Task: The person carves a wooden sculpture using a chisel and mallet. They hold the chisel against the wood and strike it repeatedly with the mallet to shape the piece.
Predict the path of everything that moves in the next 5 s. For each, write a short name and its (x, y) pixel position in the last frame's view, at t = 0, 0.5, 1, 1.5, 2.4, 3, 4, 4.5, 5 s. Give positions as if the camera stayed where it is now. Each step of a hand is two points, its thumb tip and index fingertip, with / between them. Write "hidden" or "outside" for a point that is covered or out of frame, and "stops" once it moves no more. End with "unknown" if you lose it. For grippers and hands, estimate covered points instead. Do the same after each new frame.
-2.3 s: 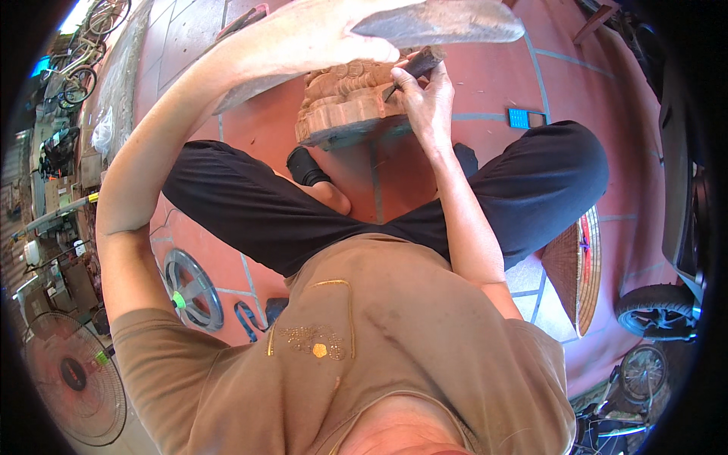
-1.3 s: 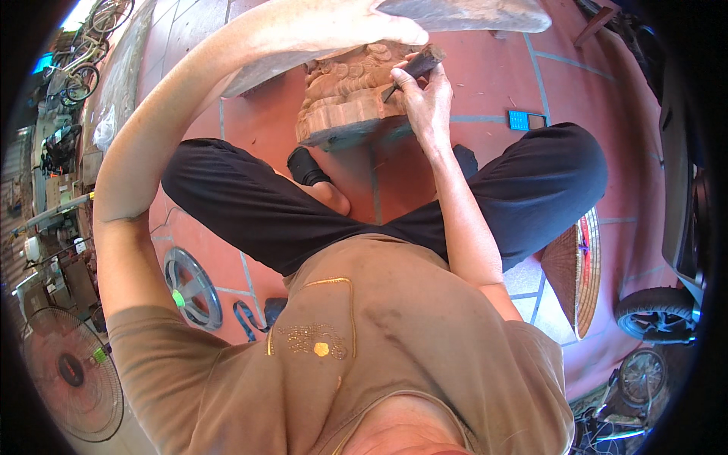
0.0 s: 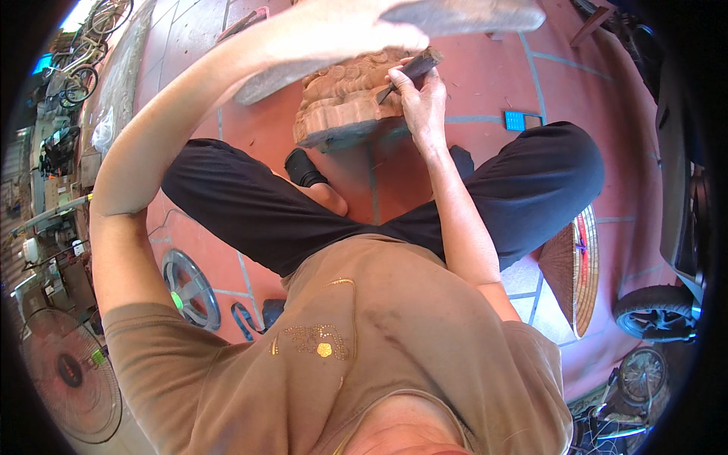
long wooden mallet stick: (381, 25) (363, 53) (326, 48) (317, 57) (346, 38) (366, 22) (378, 32) (347, 40) (361, 59)
chisel with dark wooden handle: (411, 73) (412, 79) (418, 85) (435, 91) (421, 86) (415, 84) (415, 86) (428, 91) (422, 91)
left hand: (406, 49)/(419, 0) (380, 66)/(410, 22) (348, 62)/(346, 15) (337, 62)/(339, 22) (376, 55)/outside (401, 43)/outside (405, 61)/(431, 4) (379, 61)/(397, 1) (393, 79)/(411, 15)
right hand: (394, 71)/(401, 66) (400, 71)/(406, 66) (411, 75)/(417, 71) (430, 82)/(435, 77) (406, 82)/(415, 76) (398, 82)/(408, 75) (398, 85)/(407, 78) (414, 83)/(423, 78) (407, 86)/(415, 80)

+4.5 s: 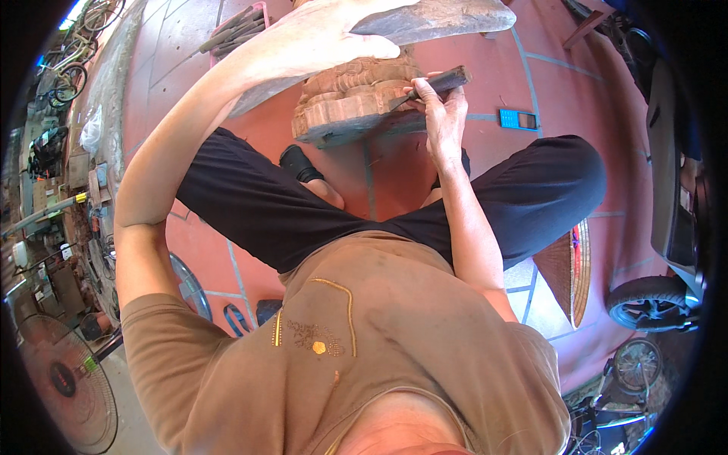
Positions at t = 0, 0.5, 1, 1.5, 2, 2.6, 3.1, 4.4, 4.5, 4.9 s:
long wooden mallet stick: (362, 32) (376, 51) (378, 54) (372, 61) (379, 51) (395, 29) (394, 33) (405, 23) (378, 56) (331, 37)
chisel with dark wooden handle: (430, 88) (425, 87) (423, 87) (419, 87) (420, 86) (414, 86) (419, 80) (416, 77) (414, 80) (410, 86)
left hand: (394, 54)/outside (409, 71)/(425, 12) (409, 79)/(427, 29) (396, 77)/(425, 33) (409, 72)/(444, 28) (437, 50)/(471, 6) (427, 60)/(455, 3) (438, 49)/outside (413, 66)/(436, 19) (354, 49)/outside
right hand: (417, 80)/(426, 75) (410, 82)/(418, 76) (409, 83)/(417, 77) (406, 82)/(414, 78) (405, 83)/(414, 78) (399, 84)/(406, 78) (404, 76)/(411, 73) (400, 73)/(408, 69) (399, 73)/(407, 70) (400, 79)/(403, 76)

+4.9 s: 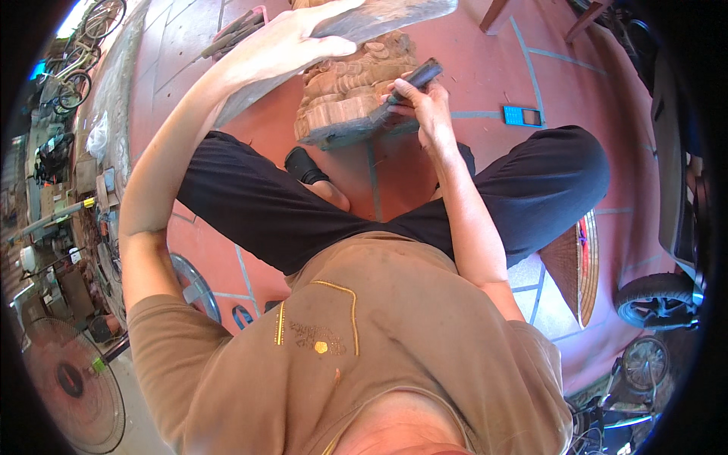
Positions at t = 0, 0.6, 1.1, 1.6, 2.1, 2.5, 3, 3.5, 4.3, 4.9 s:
long wooden mallet stick: (328, 40) (282, 80) (275, 82) (270, 88) (270, 88) (279, 85) (281, 81) (274, 88) stops
chisel with dark wooden handle: (411, 85) (421, 75) (428, 76) (423, 70) (421, 71) (422, 75) (419, 75) (426, 73) (418, 80) (428, 82)
left hand: (351, 50)/outside (306, 45)/(317, 33) (298, 40)/(311, 32) (295, 45)/(303, 25) (298, 46)/(305, 25) (308, 46)/(310, 27) (309, 47)/(317, 30) (301, 48)/(305, 27) (308, 48)/(313, 27) (306, 50)/(309, 29)
right hand: (401, 79)/(404, 76) (408, 71)/(416, 68) (420, 68)/(428, 64) (409, 65)/(420, 61) (408, 66)/(418, 62) (411, 65)/(420, 62) (408, 70)/(414, 66) (415, 67)/(424, 61) (409, 72)/(413, 69) (412, 77)/(424, 70)

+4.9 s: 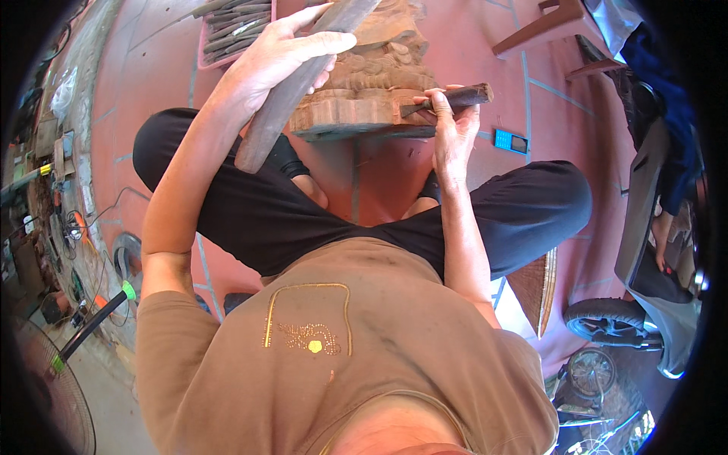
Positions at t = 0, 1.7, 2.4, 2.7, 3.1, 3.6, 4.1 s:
right hand: (433, 92)/(445, 87) (431, 106)/(447, 99) (423, 89)/(442, 84) (425, 95)/(442, 88) (413, 102)/(431, 94) (418, 93)/(435, 86) (421, 97)/(438, 89)

